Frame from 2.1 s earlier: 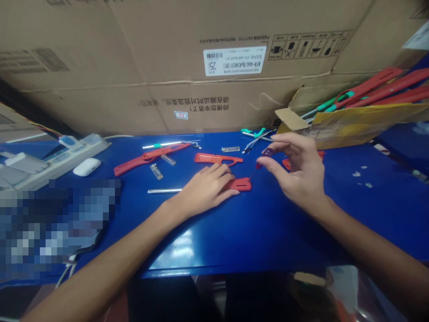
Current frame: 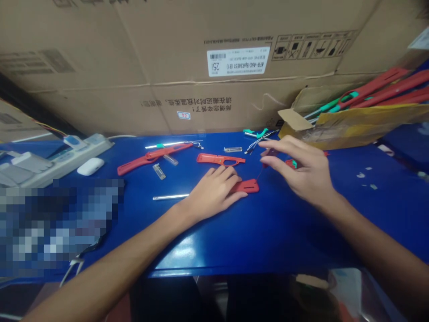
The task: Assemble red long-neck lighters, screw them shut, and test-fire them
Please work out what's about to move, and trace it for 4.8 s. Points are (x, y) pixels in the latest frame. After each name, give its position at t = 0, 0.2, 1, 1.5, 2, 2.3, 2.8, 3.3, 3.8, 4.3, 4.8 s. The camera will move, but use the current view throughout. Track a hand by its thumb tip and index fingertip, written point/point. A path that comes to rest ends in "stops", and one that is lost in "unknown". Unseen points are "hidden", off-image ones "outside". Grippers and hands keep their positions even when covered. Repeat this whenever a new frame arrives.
small screwdriver with translucent handle: (265, 164) (266, 164) (264, 163) (269, 164) (267, 166) (266, 165) (265, 165) (264, 166) (277, 163) (268, 166) (267, 170)
left hand: (248, 195)/(240, 185) (248, 194)/(240, 185) (247, 195)/(239, 185) (247, 195)/(240, 186) (248, 196)/(240, 185) (248, 195)/(240, 185) (248, 195)/(240, 185) (248, 196)/(240, 184) (247, 196)/(243, 177) (239, 175)/(241, 160) (224, 160)/(231, 152)
right hand: (267, 158)/(257, 142) (273, 154)/(259, 137) (273, 155)/(261, 134) (271, 153)/(263, 149) (269, 158)/(258, 145) (267, 157)/(260, 146) (271, 156)/(258, 142) (262, 159)/(268, 149) (259, 158)/(268, 148) (255, 165)/(249, 158) (236, 194)/(232, 188)

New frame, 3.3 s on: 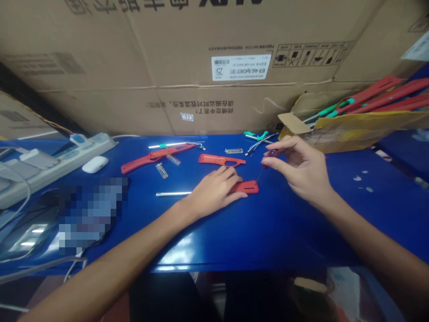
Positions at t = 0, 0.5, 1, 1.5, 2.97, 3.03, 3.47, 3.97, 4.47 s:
red long-neck lighter: (225, 190) (225, 189) (226, 188) (225, 188) (255, 157) (257, 155) (341, 87) hidden hidden
small screwdriver with translucent handle: (264, 165) (276, 163) (268, 167) (267, 170) stops
left hand: (248, 196)/(240, 185) (247, 196)/(244, 178) (240, 175)/(242, 162) (226, 161)/(233, 154) (248, 200)/(255, 200) (248, 199)/(254, 199) (248, 199)/(254, 199) (248, 200)/(254, 202) (211, 158)/(210, 150)
right hand: (263, 161)/(268, 151) (260, 159)/(269, 150) (256, 166)/(250, 159) (236, 194)/(233, 188) (264, 163)/(270, 167) (263, 161)/(271, 166) (341, 92)/(328, 98) unknown

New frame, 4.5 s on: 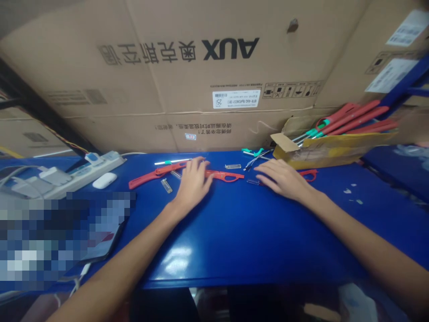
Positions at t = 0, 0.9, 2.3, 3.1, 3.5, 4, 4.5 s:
red lighter shell half: (176, 166) (201, 164) (249, 200) stops
metal lighter neck with green collar and wires: (177, 161) (177, 161) (189, 162) (214, 168) (222, 181) (216, 192) (220, 194)
left hand: (213, 173)/(212, 166) (205, 167)/(210, 165) (191, 167)/(191, 160) (218, 171)/(223, 166) (228, 184)/(234, 178) (226, 196)/(228, 196) (227, 199)/(231, 198)
right hand: (260, 177)/(254, 172) (263, 172)/(254, 156) (251, 193)/(246, 194) (252, 184)/(250, 158) (251, 188)/(249, 179) (249, 201)/(254, 203) (254, 202)/(259, 205)

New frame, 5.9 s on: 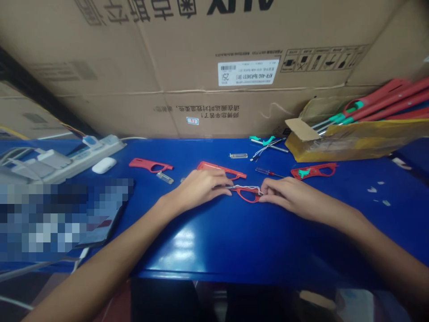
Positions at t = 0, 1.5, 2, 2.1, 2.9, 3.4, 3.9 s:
left hand: (230, 194)/(233, 186) (230, 189)/(232, 188) (231, 190)/(234, 184) (231, 191)/(236, 185) (230, 189)/(233, 183) (228, 183)/(231, 180) (228, 186)/(231, 185)
right hand: (256, 198)/(266, 200) (258, 192)/(263, 194) (260, 192)/(262, 194) (261, 189)/(262, 192) (255, 187)/(257, 182) (254, 188)/(257, 186) (252, 190)/(255, 189)

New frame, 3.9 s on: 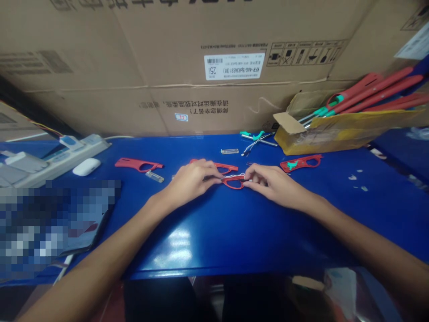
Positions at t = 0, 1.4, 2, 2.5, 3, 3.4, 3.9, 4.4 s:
left hand: (220, 181)/(223, 181) (221, 185)/(220, 184) (221, 185)/(220, 184) (220, 184)/(219, 184) (219, 184)/(218, 183) (219, 185)/(218, 184) (221, 190)/(222, 180) (228, 183)/(226, 183)
right hand: (243, 183)/(247, 182) (249, 181)/(247, 184) (251, 186)/(242, 185) (257, 191)/(241, 184) (260, 191)/(246, 184) (252, 191)/(250, 186) (251, 192)/(245, 190) (247, 201)/(246, 193)

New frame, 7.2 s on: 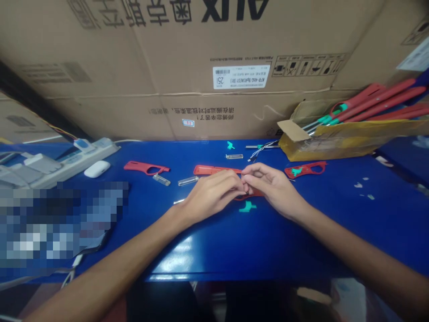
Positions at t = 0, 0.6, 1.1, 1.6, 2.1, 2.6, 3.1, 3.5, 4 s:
green plastic trigger: (248, 207) (254, 211) (239, 180) (239, 183) (237, 192) (236, 192) (238, 193) stops
left hand: (244, 194)/(243, 193) (246, 208)/(248, 208) (236, 182)/(241, 175) (232, 184)/(240, 179) (230, 187)/(228, 190) (229, 186)/(229, 191) (232, 187)/(231, 190) (236, 190)/(231, 194) (236, 189)/(233, 191)
right hand: (245, 176)/(243, 175) (255, 177)/(251, 176) (247, 180)/(244, 180) (250, 193)/(249, 187) (251, 197)/(254, 191) (250, 197)/(253, 193) (248, 199)/(253, 194) stops

